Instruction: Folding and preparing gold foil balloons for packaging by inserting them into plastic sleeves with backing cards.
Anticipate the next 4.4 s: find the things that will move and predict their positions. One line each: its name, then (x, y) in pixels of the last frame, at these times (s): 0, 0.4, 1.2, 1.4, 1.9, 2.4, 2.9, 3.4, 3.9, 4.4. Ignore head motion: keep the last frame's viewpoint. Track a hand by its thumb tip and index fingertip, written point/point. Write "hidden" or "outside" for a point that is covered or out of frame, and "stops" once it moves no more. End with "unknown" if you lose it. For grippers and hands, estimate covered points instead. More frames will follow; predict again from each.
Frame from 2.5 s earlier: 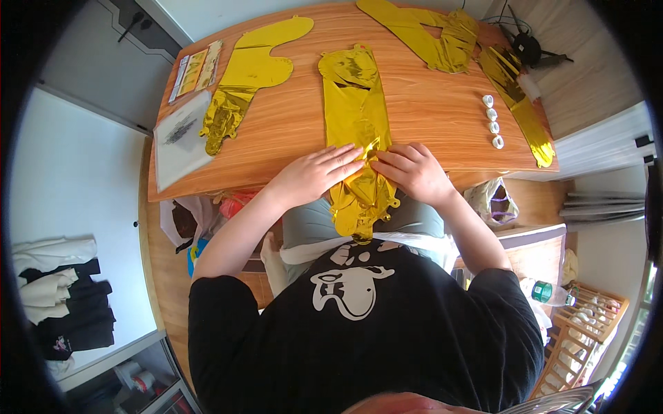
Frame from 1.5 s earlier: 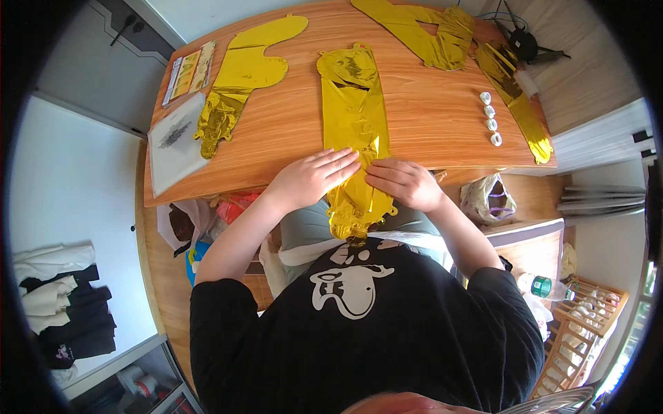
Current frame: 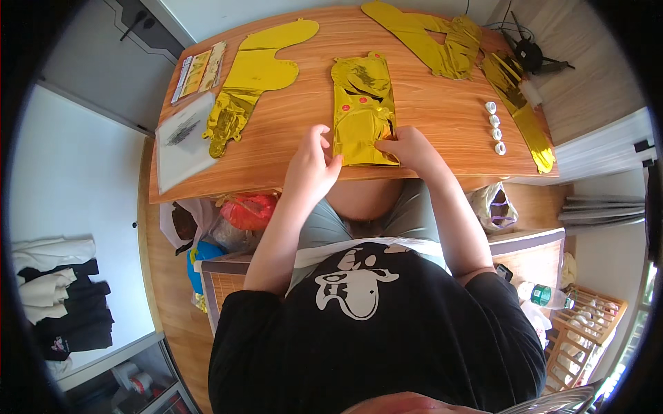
long gold foil balloon: (365, 112) (365, 112) (365, 113) (366, 114) (362, 110) (362, 110) (362, 111) (363, 109) (358, 121) (360, 130)
left hand: (341, 159)/(329, 135) (358, 189)/(355, 159) (357, 190)/(361, 163) (356, 189)/(361, 162) (356, 187)/(355, 159) (326, 175)/(323, 152) (313, 189)/(327, 165) (327, 193)/(334, 168) (332, 186)/(329, 182) (336, 200)/(332, 191)
right hand: (378, 145)/(386, 151) (376, 144)/(387, 151) (395, 163)/(409, 150) (397, 167)/(412, 155) (371, 169)/(372, 138) (351, 184)/(350, 143) (352, 181)/(349, 143) (355, 181)/(349, 142) (398, 182)/(393, 172) (402, 191)/(397, 181)

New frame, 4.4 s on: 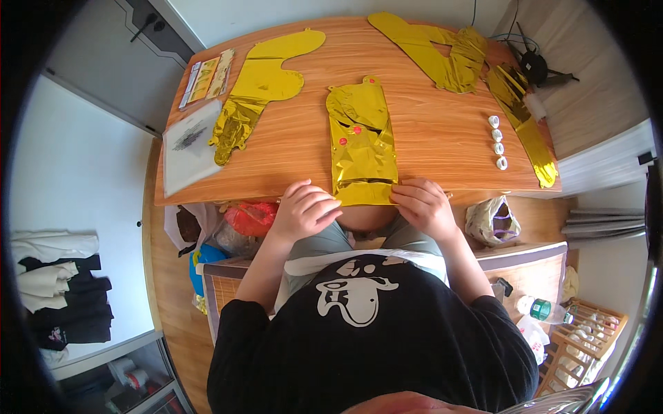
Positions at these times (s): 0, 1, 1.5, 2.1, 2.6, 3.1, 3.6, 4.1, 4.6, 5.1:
long gold foil balloon: (363, 143) (362, 148) (362, 153) (365, 130) (364, 140) (363, 163) (361, 142) (359, 135) stops
left hand: (338, 211)/(334, 203) (338, 193)/(346, 152) (328, 186)/(346, 160) (336, 154)/(326, 138) (336, 174)/(332, 145) (331, 192)/(347, 173) (341, 176)/(339, 164) (341, 166)/(319, 122) (339, 159)/(325, 122) (340, 158)/(327, 127)
right hand: (402, 204)/(398, 195) (393, 183)/(379, 157) (393, 183)/(382, 164) (388, 149)/(397, 143) (392, 173)/(395, 167) (387, 196)/(375, 178) (382, 171)/(379, 163) (374, 147)/(386, 145) stops

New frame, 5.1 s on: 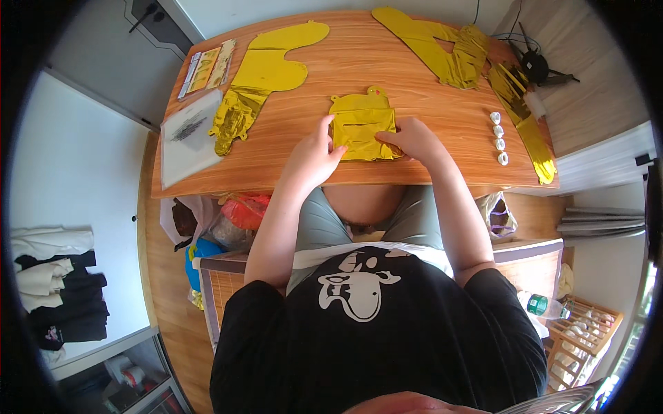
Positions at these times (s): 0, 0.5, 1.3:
left hand: (344, 150)/(330, 118) (367, 146)/(372, 116) (374, 158)/(371, 118)
right hand: (378, 136)/(386, 140) (376, 138)/(390, 143) (398, 156)/(409, 147)

